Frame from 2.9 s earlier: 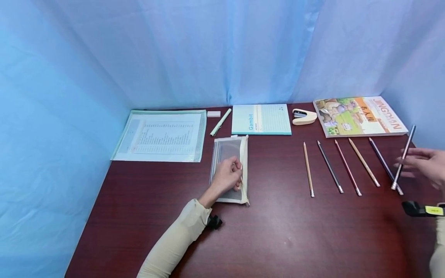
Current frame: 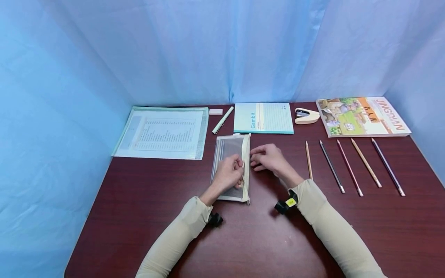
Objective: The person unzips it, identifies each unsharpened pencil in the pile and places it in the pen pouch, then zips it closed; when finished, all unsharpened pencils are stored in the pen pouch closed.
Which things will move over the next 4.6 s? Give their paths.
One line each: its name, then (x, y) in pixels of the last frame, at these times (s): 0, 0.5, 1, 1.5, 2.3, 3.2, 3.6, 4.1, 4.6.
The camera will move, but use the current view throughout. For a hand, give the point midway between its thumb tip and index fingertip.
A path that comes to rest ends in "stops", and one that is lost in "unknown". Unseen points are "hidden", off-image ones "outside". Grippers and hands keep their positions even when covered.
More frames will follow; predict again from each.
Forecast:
mesh pen pouch with cream zipper: (232, 168) (232, 169) (233, 171) (243, 173) (247, 166) (249, 157) (251, 155) stops
left hand: (246, 169) (247, 170) (247, 173) (238, 180) (224, 182) (223, 158) stops
right hand: (254, 154) (250, 132) (252, 141) (266, 146) (288, 158) (289, 163) (246, 172) (219, 181) (228, 172)

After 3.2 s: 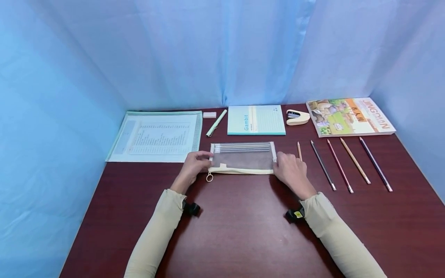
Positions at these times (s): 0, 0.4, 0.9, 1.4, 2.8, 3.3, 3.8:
right hand: (282, 163) (240, 173) (214, 182) (223, 173) (244, 168) (255, 167) unknown

